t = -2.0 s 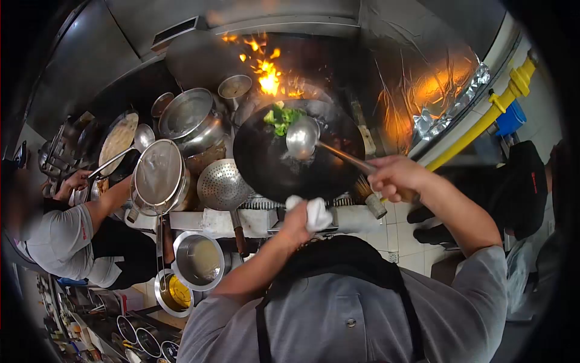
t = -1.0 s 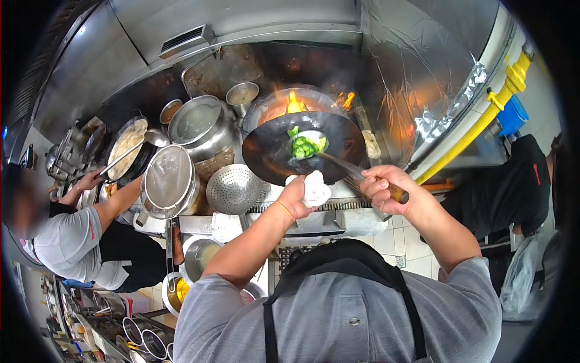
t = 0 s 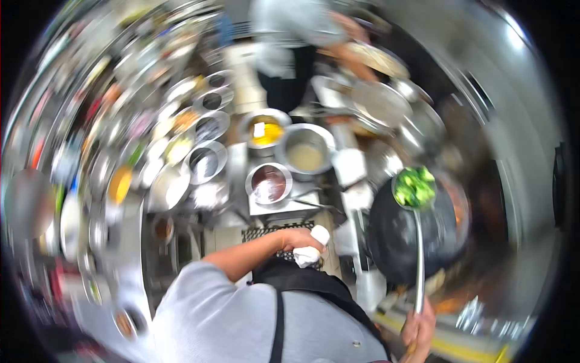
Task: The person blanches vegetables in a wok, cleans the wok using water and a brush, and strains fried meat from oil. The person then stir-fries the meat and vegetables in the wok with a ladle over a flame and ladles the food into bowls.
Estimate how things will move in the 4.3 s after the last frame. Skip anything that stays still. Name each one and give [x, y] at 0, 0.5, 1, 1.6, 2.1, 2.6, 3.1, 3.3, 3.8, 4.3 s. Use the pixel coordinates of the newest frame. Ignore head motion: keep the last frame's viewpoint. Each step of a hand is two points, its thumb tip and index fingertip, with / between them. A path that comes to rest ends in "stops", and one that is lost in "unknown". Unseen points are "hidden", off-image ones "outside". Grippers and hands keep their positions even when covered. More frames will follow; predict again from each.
steel ladle with wooden handle: [420, 245] [124, 141] [98, 132] [185, 150] [444, 250] [446, 141] [447, 138] [463, 168] [443, 225] [442, 190]
white cloth: [311, 247] [187, 249] [173, 278] [198, 248] [338, 234] [399, 222] [408, 223] [407, 224] [404, 235] [422, 186]
green broccoli pieces: [414, 187] [107, 123] [108, 138] [108, 138] hidden hidden hidden hidden hidden hidden
bamboo wok brush: [396, 288] [396, 288] [396, 288] [396, 288] [396, 288] [396, 288] [396, 288] [396, 288] [396, 288] [411, 284]
left hand: [326, 248]/[321, 250] [191, 246]/[193, 246] [172, 269]/[177, 270] [196, 241]/[210, 234] [346, 226]/[351, 233] [407, 216]/[405, 222] [415, 214]/[413, 221] [416, 215]/[415, 220] [419, 223]/[420, 241] [432, 180]/[436, 194]
right hand: [415, 310]/[421, 285] [156, 146]/[149, 152] [111, 139]/[111, 135] [247, 221]/[231, 198] [411, 313]/[429, 292] [439, 158]/[443, 154] [456, 154]/[452, 153] [472, 189]/[466, 185] [435, 243]/[432, 247] [402, 293]/[400, 295]

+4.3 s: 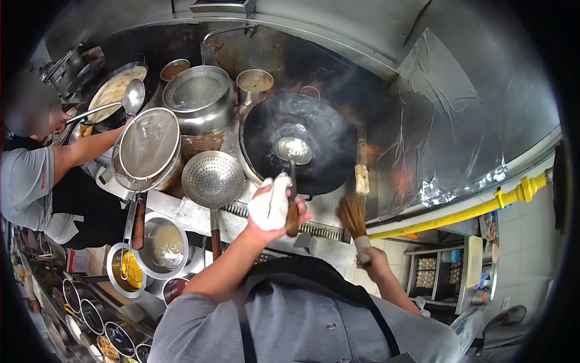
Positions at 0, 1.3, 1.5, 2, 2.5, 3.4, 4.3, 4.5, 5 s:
steel ladle with wooden handle: [293, 178] [282, 165] [279, 170] [270, 162] [277, 187] [220, 187] stops
white cloth: [271, 203] [267, 184] [267, 205] [240, 189] [243, 236] [239, 232] [291, 198] [291, 197] [294, 193]
bamboo wok brush: [355, 225] [307, 167] [342, 139] [327, 113] [344, 132] [290, 129] [293, 137] [326, 143] [318, 132]
left hand: [271, 182]/[292, 190] [263, 167]/[282, 173] [272, 187]/[275, 191] [235, 193]/[231, 190] [246, 236]/[239, 227] [241, 225]/[241, 218] [290, 183]/[296, 185] [287, 185]/[293, 187] [293, 182]/[295, 187]
right hand: [361, 249]/[360, 243] [329, 170]/[331, 162] [350, 148]/[354, 143] [355, 138]/[350, 122] [356, 148]/[357, 141] [301, 140]/[304, 136] [314, 147]/[316, 143] [336, 144]/[336, 138] [329, 134]/[332, 129]

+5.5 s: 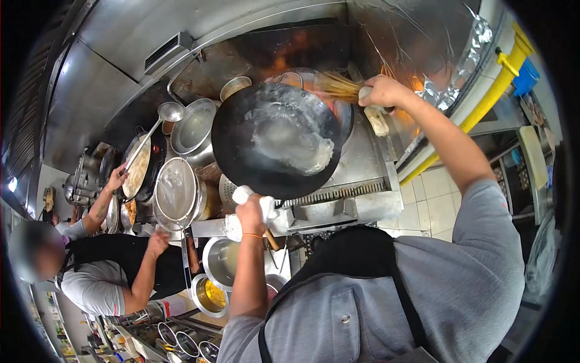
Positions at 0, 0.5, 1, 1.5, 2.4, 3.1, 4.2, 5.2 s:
black wok: [276, 141] [280, 128] [275, 137] [298, 123] stops
steel ladle with wooden handle: [269, 236] [269, 236] [269, 236] [269, 236] [269, 236] [269, 236] [271, 159] [183, 187]
white cloth: [256, 204] [248, 196] [249, 203] [290, 177] [303, 239] [351, 241] [266, 225] [266, 225]
bamboo wok brush: [344, 89] [360, 117] [332, 167] [282, 40] [315, 74] [247, 243] stops
stacked wire mesh strainers: [175, 191] [175, 191] [175, 191] [175, 191] [175, 191] [175, 191] [179, 192] [118, 171]
left hand: [257, 193]/[262, 195] [265, 200]/[256, 192] [265, 201]/[256, 198] [286, 168]/[291, 168] [306, 235]/[305, 227] [349, 247]/[347, 239] [164, 250]/[165, 252] [120, 281]/[125, 269]
right hand: [364, 105]/[366, 96] [354, 137]/[357, 126] [342, 200]/[333, 176] [301, 59]/[307, 46] [332, 99]/[339, 94] [307, 234]/[305, 229] [324, 210]/[324, 199] [230, 180]/[215, 168]

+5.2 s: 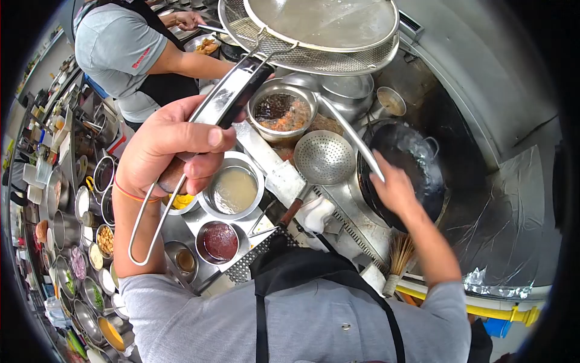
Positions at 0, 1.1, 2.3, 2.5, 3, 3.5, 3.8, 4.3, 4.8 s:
steel ladle with wooden handle: [344, 125] [316, 128] [310, 133] [306, 133] [317, 143] [336, 137] [343, 134] [339, 128] [334, 125]
stacked wire mesh strainers: [313, 23] [280, 26] [194, 154] [191, 166] [199, 156] [219, 140] [225, 129] [283, 106] [280, 104]
fried meat pieces: [288, 118] [258, 100] [285, 90] [272, 94] [279, 105] [303, 94] [296, 87] [278, 74] [271, 82]
left hand: [221, 131]/[238, 119] [200, 146]/[209, 123] [187, 265]/[181, 249] [188, 270]/[183, 257] [194, 264]/[188, 253] [206, 242]/[204, 232] [212, 227]/[212, 210] [259, 166]/[256, 172] [261, 161]/[257, 165]
right hand: [376, 176]/[377, 153] [328, 130]/[331, 135] [327, 139]/[320, 144] [326, 143]/[320, 147] [343, 157]/[333, 160] [364, 152]/[356, 155] [374, 149]/[360, 150] [361, 157]/[353, 153] [352, 172]/[353, 155]

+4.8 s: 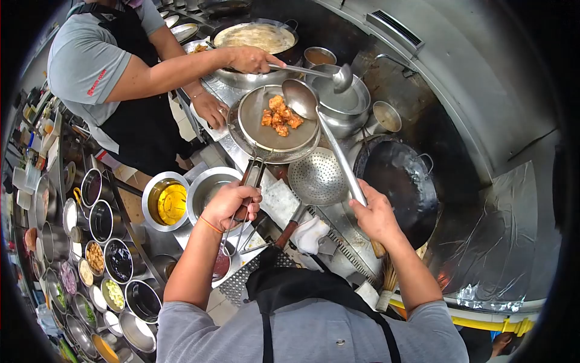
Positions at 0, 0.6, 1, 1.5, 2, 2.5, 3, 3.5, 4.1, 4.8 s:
steel ladle with wooden handle: [333, 147] [372, 153] [375, 174] [322, 139] [306, 152] [312, 160] [329, 163] [358, 155] [352, 145] [361, 140]
stacked wire mesh strainers: [275, 122] [283, 127] [299, 113] [323, 58] [309, 72] [312, 90] [263, 158] [257, 173] [281, 123] [278, 117]
fried meat pieces: [280, 115] [289, 121] [304, 106] [331, 53] [317, 61] [320, 83] [269, 150] [261, 166] [290, 114] [281, 112]
left hand: [259, 190]/[255, 194] [262, 214]/[259, 204] [247, 218]/[252, 201] [244, 165]/[260, 151] [240, 166]/[251, 157] [238, 198]/[251, 180] [217, 282]/[224, 258] [223, 278]/[226, 261] [258, 194]/[259, 191] [258, 201]/[258, 193]
right hand: [353, 202]/[355, 182] [398, 197]/[383, 189] [396, 199]/[382, 193] [350, 179]/[347, 157] [319, 159]/[320, 162] [329, 167]/[325, 174] [342, 165]/[334, 171] [387, 168]/[374, 172] [369, 177]/[364, 177] [374, 182]/[366, 171]

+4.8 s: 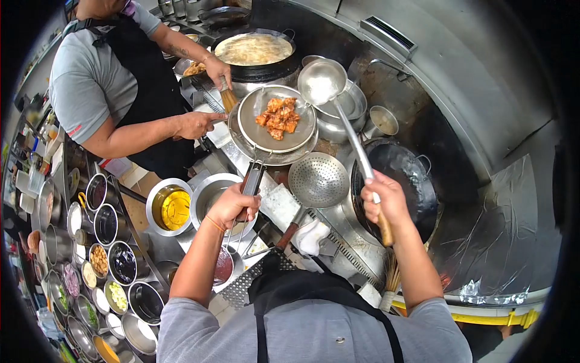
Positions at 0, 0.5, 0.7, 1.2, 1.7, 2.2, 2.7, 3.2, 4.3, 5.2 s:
steel ladle with wooden handle: [353, 141] [347, 153] [330, 145] [297, 138] [303, 142] [325, 144] [317, 146] [331, 158] [381, 158] [333, 153]
stacked wire mesh strainers: [275, 122] [288, 88] [290, 80] [280, 79] [271, 76] [287, 78] [302, 80] [292, 88] [276, 126] [274, 126]
fried meat pieces: [278, 117] [292, 81] [293, 74] [284, 74] [275, 71] [291, 73] [305, 74] [295, 81] [279, 122] [276, 124]
left hand: [258, 201]/[258, 194] [238, 170]/[249, 161] [241, 160]/[252, 151] [245, 157]/[256, 148] [241, 152]/[249, 143] [247, 152]/[257, 143] [250, 155]/[261, 144] [245, 165]/[257, 154] [254, 200]/[255, 195] [256, 189]/[255, 191]
right hand: [367, 180]/[361, 170] [362, 180]/[355, 169] [349, 171]/[345, 149] [323, 155]/[321, 152] [313, 140]/[321, 146] [350, 143]/[358, 150] [336, 152]/[345, 158] [356, 168]/[362, 177] [419, 181]/[399, 177] [349, 195]/[351, 174]

